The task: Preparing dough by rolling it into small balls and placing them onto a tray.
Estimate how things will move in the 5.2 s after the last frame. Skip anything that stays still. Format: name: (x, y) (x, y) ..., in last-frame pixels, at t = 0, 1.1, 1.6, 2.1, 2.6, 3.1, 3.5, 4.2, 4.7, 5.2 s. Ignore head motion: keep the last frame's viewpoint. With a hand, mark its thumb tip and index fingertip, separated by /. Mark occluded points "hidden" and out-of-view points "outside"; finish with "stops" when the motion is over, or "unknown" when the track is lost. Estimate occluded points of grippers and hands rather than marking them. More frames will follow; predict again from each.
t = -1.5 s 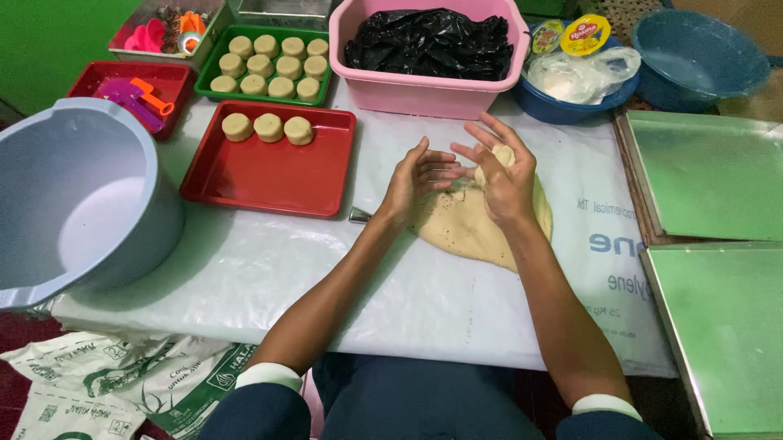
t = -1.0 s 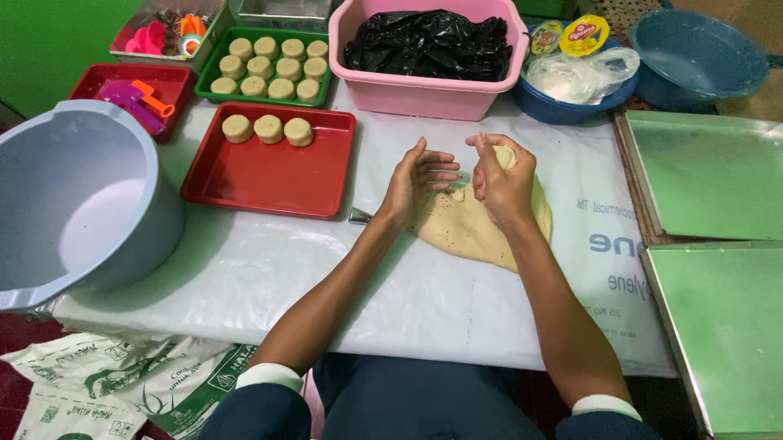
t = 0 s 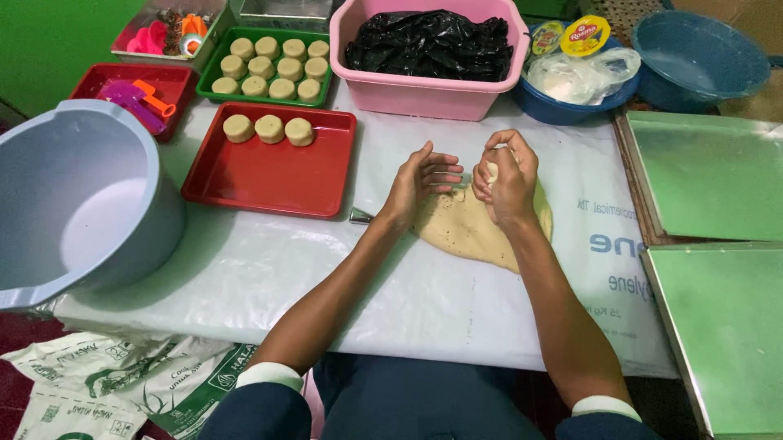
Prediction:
small piece of dough: (494, 172) (426, 175) (421, 190) (444, 183) (427, 205) (409, 194) (479, 197) (465, 200) (472, 205) (442, 201)
left hand: (427, 143)/(456, 160) (453, 163)/(459, 158) (422, 142)/(430, 191) (400, 150)/(436, 161) (405, 142)/(444, 127) (371, 150)/(373, 92) (457, 231)/(469, 142) (476, 202)/(449, 126) (470, 223)/(465, 147) (428, 184)/(423, 123)
right hand: (488, 152)/(488, 143) (429, 187)/(448, 121) (437, 178)/(436, 138) (431, 171)/(429, 148) (419, 228)/(410, 149) (409, 207)/(413, 150) (499, 161)/(499, 104) (486, 152)/(466, 115) (514, 148)/(501, 95) (459, 190)/(445, 128)

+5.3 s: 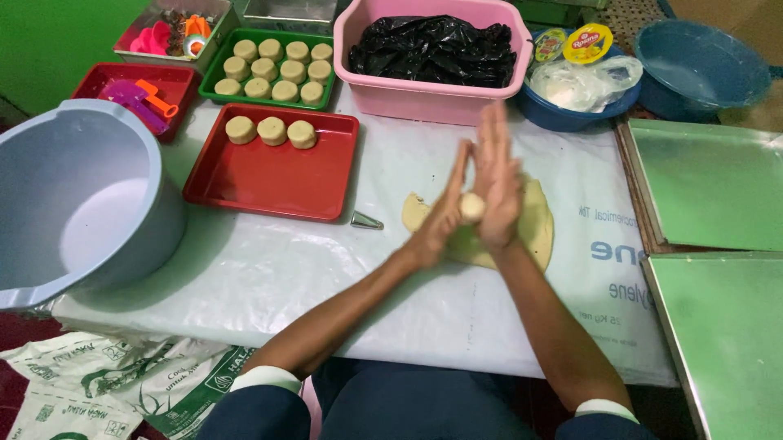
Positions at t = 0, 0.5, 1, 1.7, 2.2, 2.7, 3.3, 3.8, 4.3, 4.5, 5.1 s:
small piece of dough: (471, 208) (447, 201) (440, 202) (437, 197) (463, 205) (470, 208) (477, 212) (480, 209) (437, 199) (457, 207) (436, 169)
left hand: (450, 226)/(463, 144) (445, 166)/(422, 108) (428, 175)/(418, 93) (428, 154)/(410, 87) (479, 186)/(454, 122) (503, 253)/(485, 148) (487, 238)/(476, 144) (487, 201)/(465, 127) (419, 154)/(412, 96) (457, 183)/(434, 118) (445, 156)/(439, 127)
right hand: (519, 161)/(506, 102) (468, 186)/(439, 136) (472, 179)/(426, 161) (478, 187)/(429, 160) (493, 179)/(438, 154) (524, 174)/(482, 129) (509, 167)/(483, 129) (517, 168)/(496, 125) (451, 197)/(432, 152) (474, 194)/(456, 135) (441, 202)/(471, 123)

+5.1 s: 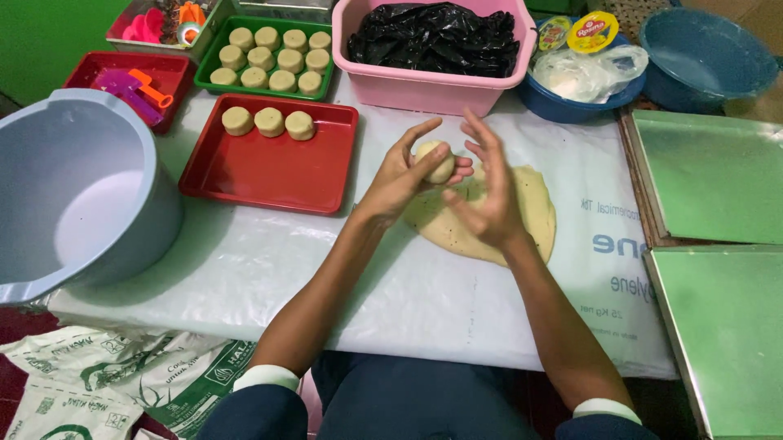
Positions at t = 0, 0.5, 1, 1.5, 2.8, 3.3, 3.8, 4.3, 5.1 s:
small piece of dough: (434, 161) (441, 172) (444, 173) (442, 178) (422, 166) (425, 178) (429, 176) (449, 190) (436, 209)
left hand: (444, 148)/(438, 119) (444, 161)/(430, 127) (456, 182)/(425, 106) (450, 186)/(428, 109) (448, 154)/(445, 157) (438, 166)/(446, 132) (446, 169)/(437, 137) (438, 152)/(459, 156) (406, 138)/(444, 130)
right hand: (439, 195)/(469, 115) (426, 188)/(445, 152) (450, 168)/(443, 142) (449, 166)/(437, 156) (487, 151)/(477, 131) (487, 152)/(467, 138) (478, 158)/(460, 144) (436, 188)/(439, 150) (413, 219)/(417, 157)

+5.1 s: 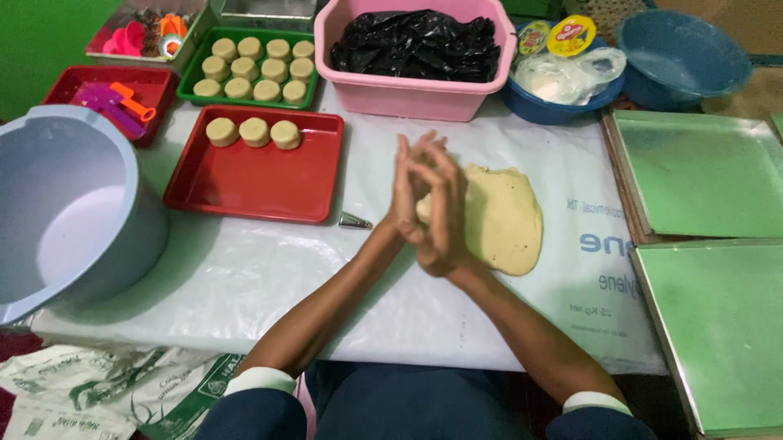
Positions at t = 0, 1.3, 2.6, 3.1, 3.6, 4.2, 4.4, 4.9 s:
small piece of dough: (428, 209) (439, 197) (434, 200) (423, 199) (430, 185) (438, 171) (441, 173) (445, 193)
left hand: (396, 138)/(435, 129) (422, 156)/(418, 114) (421, 158)/(403, 107) (409, 144)/(395, 90) (427, 175)/(428, 108) (422, 141)/(418, 143) (444, 171)/(431, 136) (455, 200)/(440, 145)
right hand: (405, 220)/(407, 157) (448, 168)/(429, 115) (463, 199)/(437, 127) (447, 192)/(423, 147) (444, 180)/(425, 149) (422, 192)/(438, 152) (426, 190)/(441, 151) (423, 201)/(426, 178)

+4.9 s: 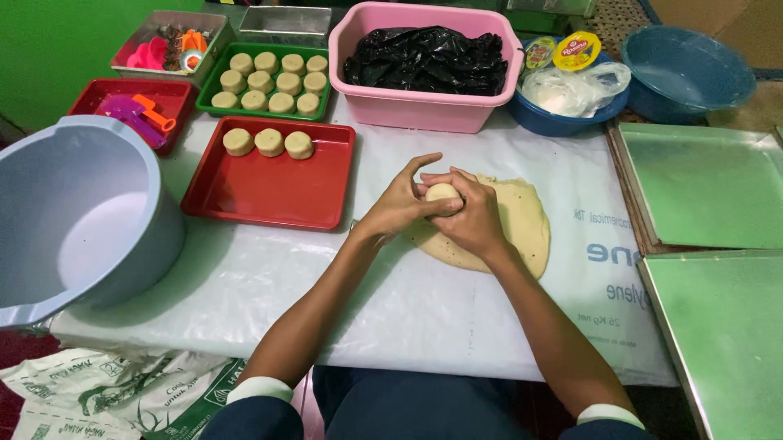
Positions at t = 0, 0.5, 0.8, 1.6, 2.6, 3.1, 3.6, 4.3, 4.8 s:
left hand: (452, 206)/(437, 153) (443, 185)/(429, 147) (447, 202)/(434, 151) (450, 196)/(431, 146) (450, 204)/(428, 148) (448, 205)/(426, 151) (453, 197)/(434, 147) (457, 210)/(434, 141) (456, 212)/(434, 143)

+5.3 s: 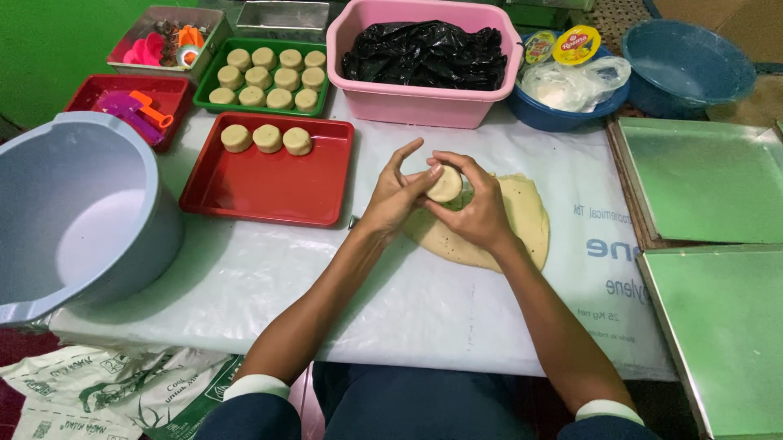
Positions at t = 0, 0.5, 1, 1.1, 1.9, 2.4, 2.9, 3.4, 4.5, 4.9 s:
small piece of dough: (443, 183) (440, 187) (436, 188) (436, 189) (429, 189) (432, 191) (419, 192) (444, 157) (323, 134) (317, 148)
left hand: (434, 169)/(417, 143) (440, 177)/(428, 154) (449, 193)/(431, 154) (449, 196)/(432, 155) (446, 199)/(426, 149) (446, 191)/(426, 147) (430, 193)/(413, 142) (437, 176)/(415, 149) (463, 223)/(455, 216) (461, 230)/(453, 222)
right hand: (424, 202)/(431, 154) (423, 200)/(429, 166) (430, 200)/(426, 166) (430, 202)/(425, 167) (434, 209)/(423, 167) (425, 208)/(423, 170) (434, 221)/(413, 184) (442, 177)/(440, 133) (328, 150)/(322, 127) (318, 161)/(321, 139)

